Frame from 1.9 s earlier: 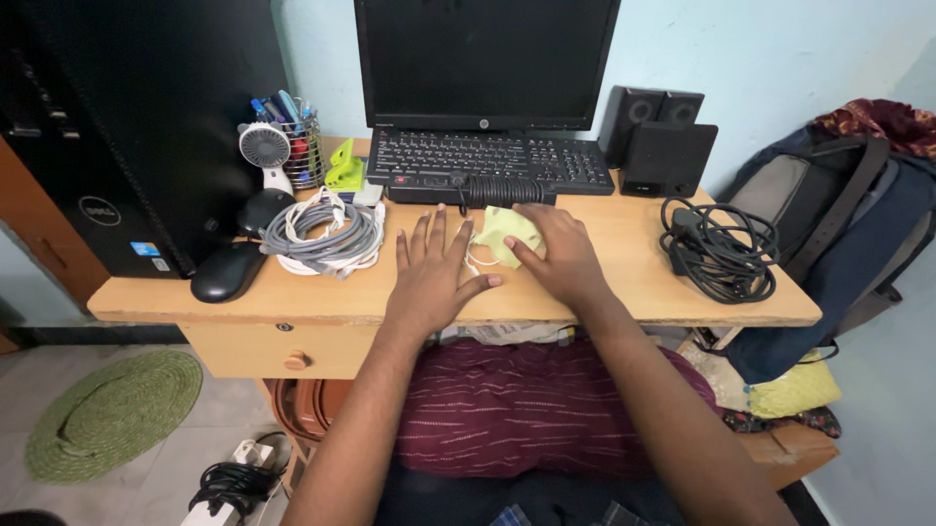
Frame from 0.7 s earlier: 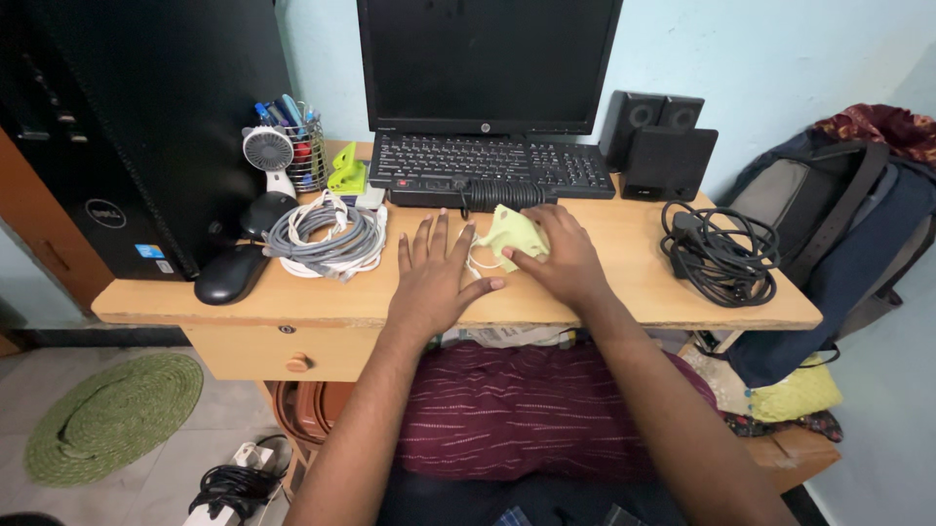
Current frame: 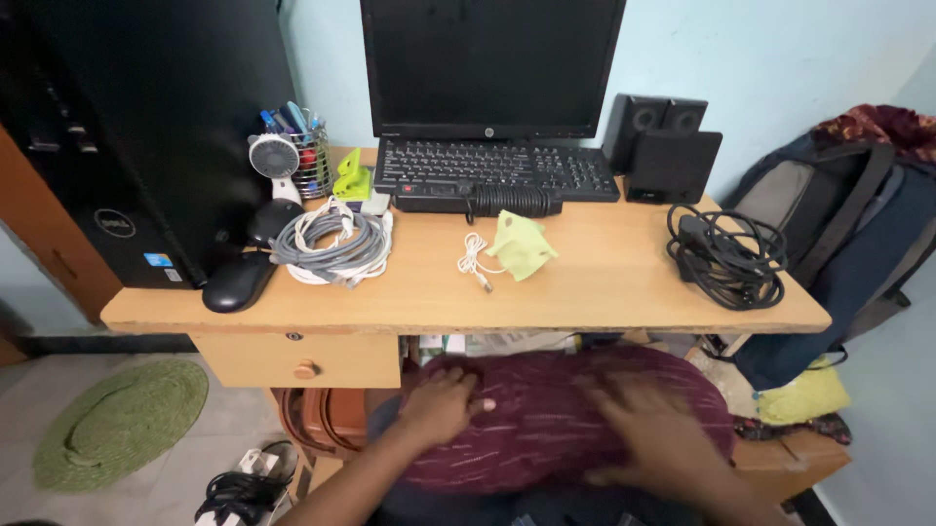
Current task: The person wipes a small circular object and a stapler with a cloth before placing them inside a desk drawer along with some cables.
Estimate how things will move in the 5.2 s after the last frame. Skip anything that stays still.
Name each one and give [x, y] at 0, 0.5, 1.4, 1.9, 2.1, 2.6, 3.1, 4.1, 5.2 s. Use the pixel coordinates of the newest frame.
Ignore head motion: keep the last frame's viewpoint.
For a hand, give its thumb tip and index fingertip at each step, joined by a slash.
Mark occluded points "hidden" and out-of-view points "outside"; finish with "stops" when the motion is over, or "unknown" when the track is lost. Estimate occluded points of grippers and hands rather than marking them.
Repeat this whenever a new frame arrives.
wooden desk drawer: [300, 359] [300, 359] [300, 359] [301, 374] [286, 401] [261, 445] [245, 467] stops
left hand: [497, 398]/[481, 376] [457, 423]/[440, 405] [310, 394]/[302, 341] [321, 422]/[320, 393] [313, 446]/[312, 428] [315, 476]/[295, 476] [272, 450]/[257, 427] [326, 413]/[309, 309] [326, 422]/[314, 306]
right hand: [598, 474]/[593, 389] [540, 448]/[547, 414] [334, 419]/[314, 372] [371, 447]/[387, 436] [364, 465]/[353, 446] [316, 423]/[306, 330] [313, 436]/[310, 329] [380, 415]/[372, 386] [376, 392]/[390, 285]

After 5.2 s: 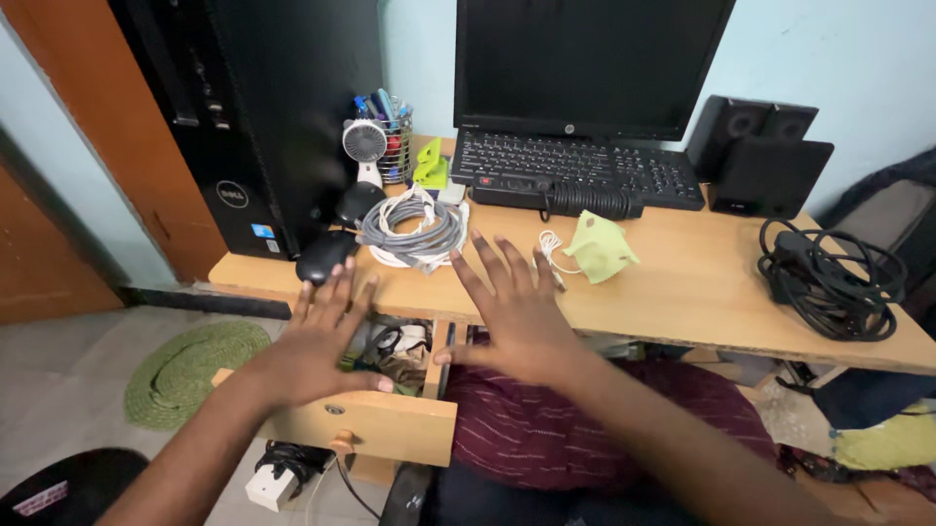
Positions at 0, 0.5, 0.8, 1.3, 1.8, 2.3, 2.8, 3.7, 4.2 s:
thin twisted white cable coil: [407, 213] [407, 213] [407, 213] [407, 213] [407, 213] [440, 211] [437, 210] [441, 236] [388, 259]
grey cable coil: [409, 226] [409, 226] [409, 226] [409, 226] [409, 226] [434, 225] stops
grey cable coil: [420, 235] [420, 235] [420, 235] [420, 235] [420, 235] [442, 236] stops
left hand: [392, 386]/[382, 275] [428, 353]/[400, 238] [431, 362]/[404, 249] [425, 342]/[403, 282] [427, 306]/[396, 242] [434, 277]/[424, 233] [399, 255]/[413, 222] [413, 251]/[414, 230] [347, 279]/[359, 248]
right hand: [442, 362]/[459, 259] [432, 351]/[438, 249] [433, 353]/[441, 244] [434, 329]/[461, 274] [421, 251]/[424, 206] [445, 252]/[459, 216] [456, 236]/[450, 216] [467, 240]/[460, 225] [439, 283]/[428, 267]

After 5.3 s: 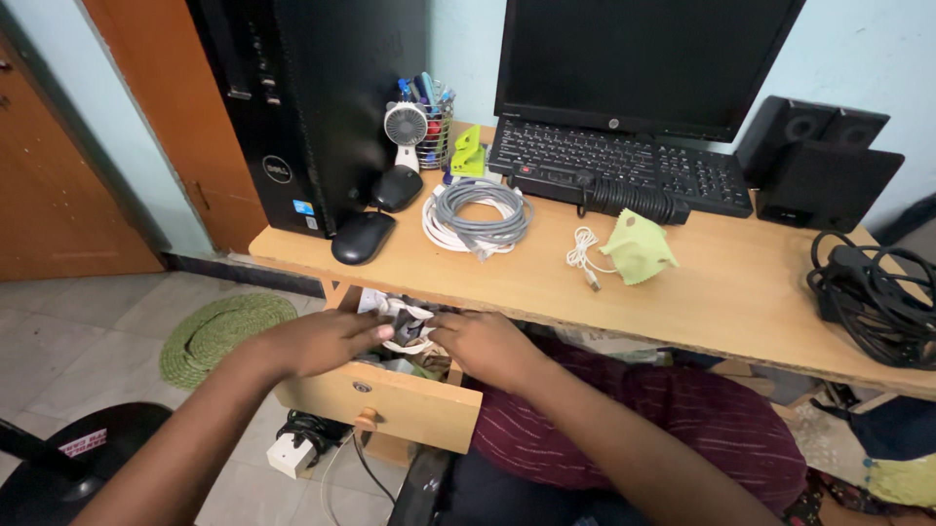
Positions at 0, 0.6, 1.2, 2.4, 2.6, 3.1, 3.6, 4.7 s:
grey cable coil: [480, 210] [480, 210] [480, 210] [480, 210] [480, 210] [480, 210] [485, 191] [473, 180]
left hand: [388, 332]/[387, 325] [396, 323]/[386, 320] [371, 348]/[390, 330] [430, 361]/[427, 250] [446, 343]/[441, 238] [465, 295]/[452, 219] [465, 284]/[450, 211] [456, 289]/[445, 203]
right hand: [447, 347]/[435, 337] [431, 365]/[436, 351] [411, 361]/[386, 331] [447, 360]/[441, 264] [459, 339]/[458, 248] [473, 307]/[479, 237] [474, 303]/[479, 226] [481, 264]/[477, 215]

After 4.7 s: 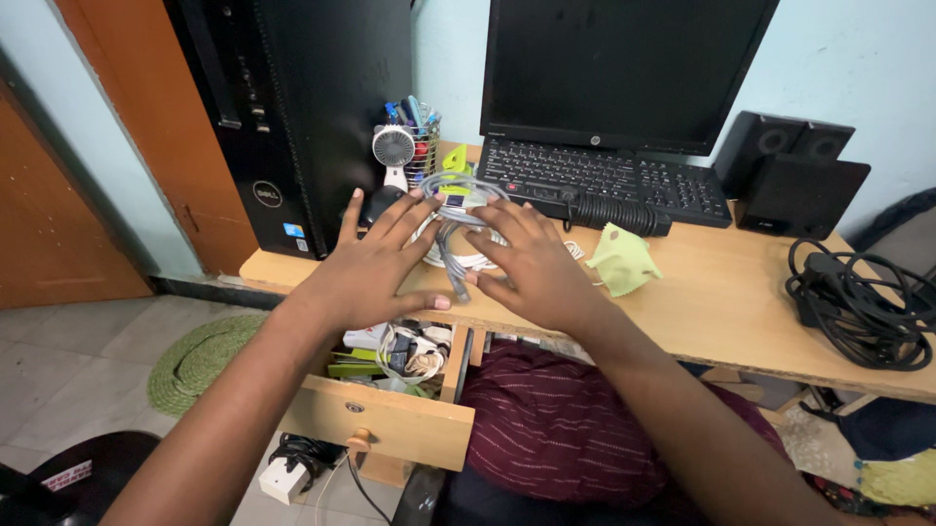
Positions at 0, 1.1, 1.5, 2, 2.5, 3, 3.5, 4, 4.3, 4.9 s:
grey cable coil: [459, 199] [384, 310] [381, 344] [385, 340] [391, 344] [398, 357] stops
grey cable coil: [468, 248] [468, 248] [468, 248] [468, 248] [468, 248] [468, 248] [468, 248] [468, 248] [487, 255] [490, 241]
left hand: [447, 306]/[434, 221] [364, 421]/[360, 346] [338, 442]/[349, 371] [367, 389]/[363, 372] [371, 361]/[358, 362] [387, 350]/[390, 278] [434, 335]/[434, 271] [448, 339]/[451, 276] [453, 340]/[455, 276] [461, 330]/[463, 251]
right hand: [471, 280]/[465, 232] [439, 401]/[414, 340] [454, 404]/[416, 370] [440, 390]/[404, 333] [435, 396]/[409, 376] [438, 358]/[431, 279] [441, 351]/[456, 277] [437, 349]/[457, 283] [437, 348]/[462, 282] [453, 321]/[481, 260]

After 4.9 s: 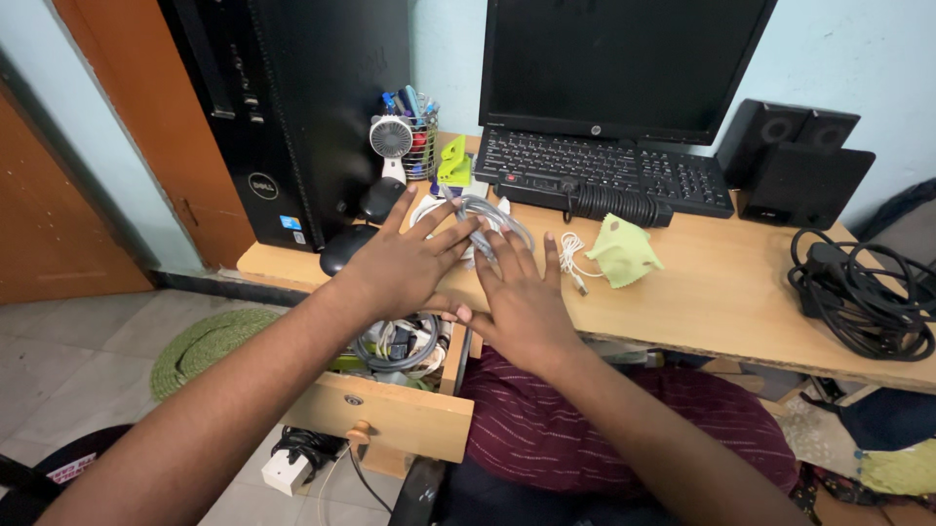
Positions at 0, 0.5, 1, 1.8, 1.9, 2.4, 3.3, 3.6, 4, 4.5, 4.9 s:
grey cable coil: [490, 228] [481, 200] [429, 222] [409, 320] [408, 323] [401, 331] [401, 335] stops
left hand: [463, 320]/[465, 242] [467, 314]/[455, 221] [449, 340]/[418, 231] [403, 398]/[386, 328] [401, 402]/[383, 335] [388, 396]/[381, 350] [395, 377]/[391, 357] [404, 363]/[402, 316] [433, 329]/[426, 274] [443, 304]/[438, 261] [445, 307]/[446, 250]
right hand: [455, 312]/[483, 251] [457, 307]/[484, 235] [448, 335]/[440, 248] [434, 392]/[399, 333] [431, 395]/[400, 338] [427, 389]/[415, 349] [433, 390]/[402, 343] [445, 360]/[427, 294] [461, 326]/[452, 263] [469, 309]/[468, 265] [471, 301]/[475, 254]

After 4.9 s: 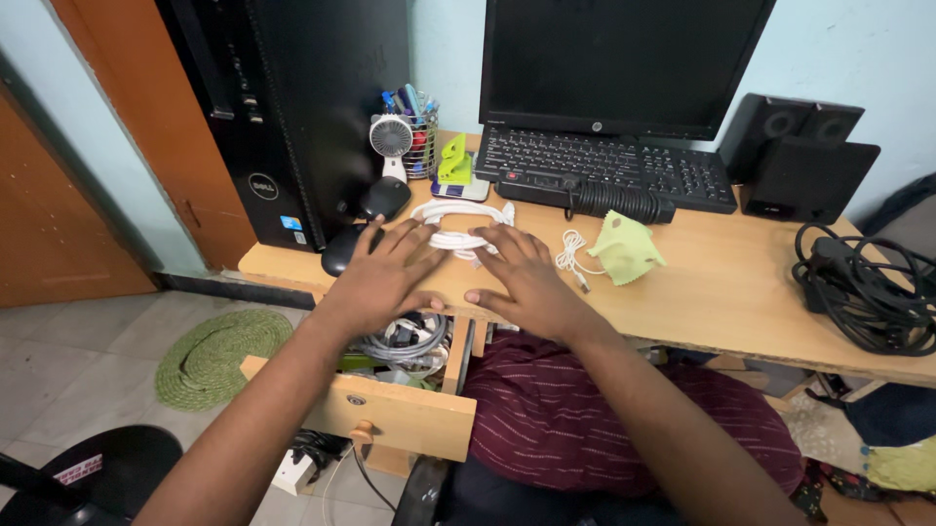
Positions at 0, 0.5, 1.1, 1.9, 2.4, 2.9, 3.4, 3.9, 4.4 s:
thick white cable coil: [459, 225] [460, 220] [448, 224] [541, 246] [478, 232] [459, 217] [454, 206] [455, 189] [445, 183]
white cable coil: [461, 238] [461, 266] [458, 271] [464, 244] stops
left hand: [442, 305]/[443, 247] [447, 293]/[440, 230] [426, 263]/[412, 221] [429, 267]/[412, 240] [433, 270]/[427, 258] [426, 263]/[422, 249] [425, 260]/[423, 242] [413, 264]/[423, 230] [402, 263]/[405, 225]
right hand: [469, 298]/[473, 251] [471, 288]/[482, 227] [480, 327]/[480, 299] [551, 265]/[555, 237] [489, 273]/[475, 253] [493, 273]/[498, 250] [496, 275]/[491, 237] [494, 280]/[501, 226] [489, 299]/[497, 235]

